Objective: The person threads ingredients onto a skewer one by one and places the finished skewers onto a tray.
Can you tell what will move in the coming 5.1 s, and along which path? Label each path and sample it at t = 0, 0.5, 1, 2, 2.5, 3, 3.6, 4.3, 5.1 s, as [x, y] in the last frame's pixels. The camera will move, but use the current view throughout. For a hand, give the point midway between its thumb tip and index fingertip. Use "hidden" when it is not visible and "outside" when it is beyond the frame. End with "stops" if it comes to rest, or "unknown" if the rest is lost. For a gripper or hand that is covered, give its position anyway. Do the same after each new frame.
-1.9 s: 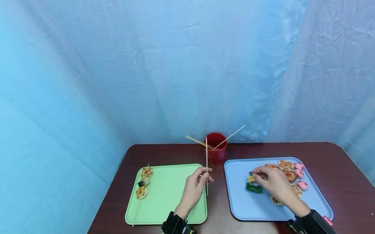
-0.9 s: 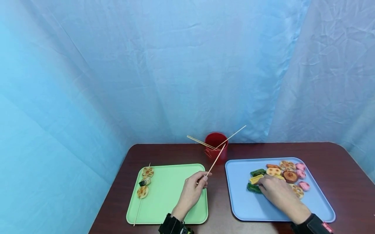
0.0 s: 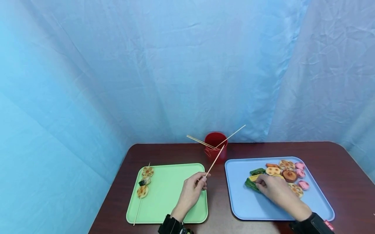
bamboo skewer: [210, 171] [212, 171] [217, 179] [219, 182] [219, 182] [218, 182] [217, 181] [221, 179] [228, 174]
green pepper piece: [252, 185] [249, 169] [249, 161] [247, 159] [247, 158] [245, 159] [245, 159] [241, 161] [232, 169]
left hand: [209, 176] [211, 177] [215, 183] [216, 185] [216, 184] [216, 184] [215, 182] [219, 183] [224, 179]
right hand: [256, 185] [253, 169] [255, 161] [252, 159] [253, 159] [251, 159] [250, 159] [247, 159] [236, 167]

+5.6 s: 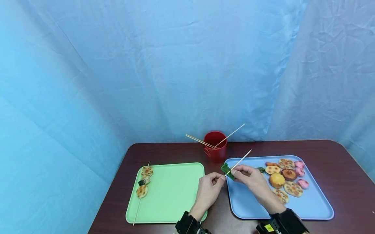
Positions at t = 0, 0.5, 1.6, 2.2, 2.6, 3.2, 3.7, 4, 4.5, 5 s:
bamboo skewer: [229, 172] [225, 172] [219, 175] [219, 175] [219, 175] [218, 175] [219, 177] [220, 178] [223, 179] [224, 178]
green pepper piece: [229, 172] [224, 173] [218, 175] [218, 175] [218, 175] [217, 176] [217, 177] [218, 178] [221, 179] [222, 179]
yellow pepper piece: hidden hidden [254, 178] [255, 180] [254, 182] [251, 174] [251, 164] [251, 160] [250, 158] [248, 159]
left hand: [225, 178] [222, 179] [216, 180] [216, 180] [216, 180] [215, 180] [216, 181] [217, 182] stops
right hand: [232, 169] [241, 165] [257, 176] [256, 180] [257, 180] [254, 173] [256, 162] [256, 158] [256, 155] [253, 156]

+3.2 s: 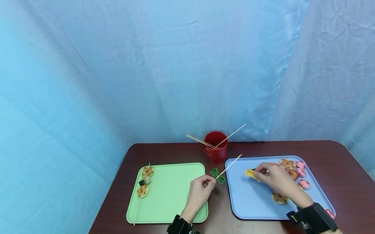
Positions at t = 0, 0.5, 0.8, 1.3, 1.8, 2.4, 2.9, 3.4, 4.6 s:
bamboo skewer: [219, 175] [219, 177] [221, 178] [224, 179] stops
green pepper piece: [218, 176] [218, 177] [219, 178] [222, 179] stops
yellow pepper piece: [253, 175] [252, 165] [252, 161] [251, 158] [249, 159] [246, 163] [242, 166] [236, 170] [231, 174]
right hand: [255, 173] [257, 162] [258, 158] [257, 156] [254, 157] [252, 160] [249, 163] [242, 169] [255, 161]

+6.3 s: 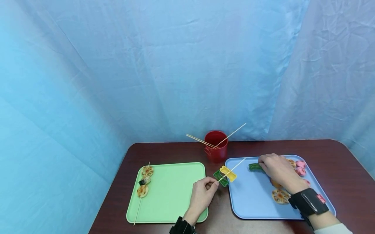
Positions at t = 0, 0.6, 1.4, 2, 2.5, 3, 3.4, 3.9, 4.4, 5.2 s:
green pepper piece: [256, 168] [255, 164] [252, 159] [249, 157] [248, 159] [245, 162] [243, 162] [243, 164] [241, 165] [237, 169]

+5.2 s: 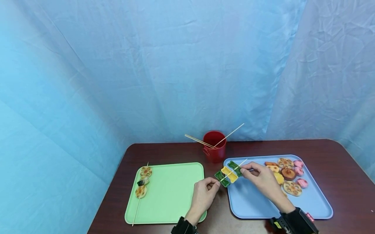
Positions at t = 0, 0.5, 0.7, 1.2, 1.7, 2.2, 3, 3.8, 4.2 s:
bamboo skewer: [223, 179] [211, 177] [206, 178] [185, 182] [169, 189] [157, 190] [155, 192] stops
green pepper piece: [223, 179] [211, 177] [206, 178] [186, 180] [170, 186] [158, 186] stops
yellow pepper piece: [229, 174] [217, 172] [212, 172] [189, 173] [172, 178] [159, 178] stops
green pepper piece: [236, 169] [223, 166] [217, 165] [191, 165] [174, 171] [160, 171] stops
left hand: [220, 183] [209, 181] [204, 181] [187, 186] [171, 192] [160, 191] [159, 186] [199, 174] [202, 176]
right hand: [241, 169] [247, 164] [249, 165] [249, 165] [249, 166] [248, 167] [248, 166] [250, 152] [249, 134]

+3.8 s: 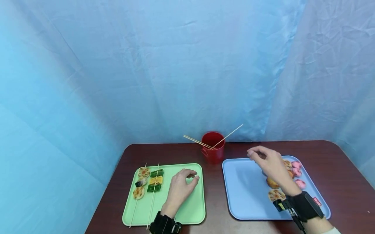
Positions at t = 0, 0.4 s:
right hand: [249, 153] [247, 135]

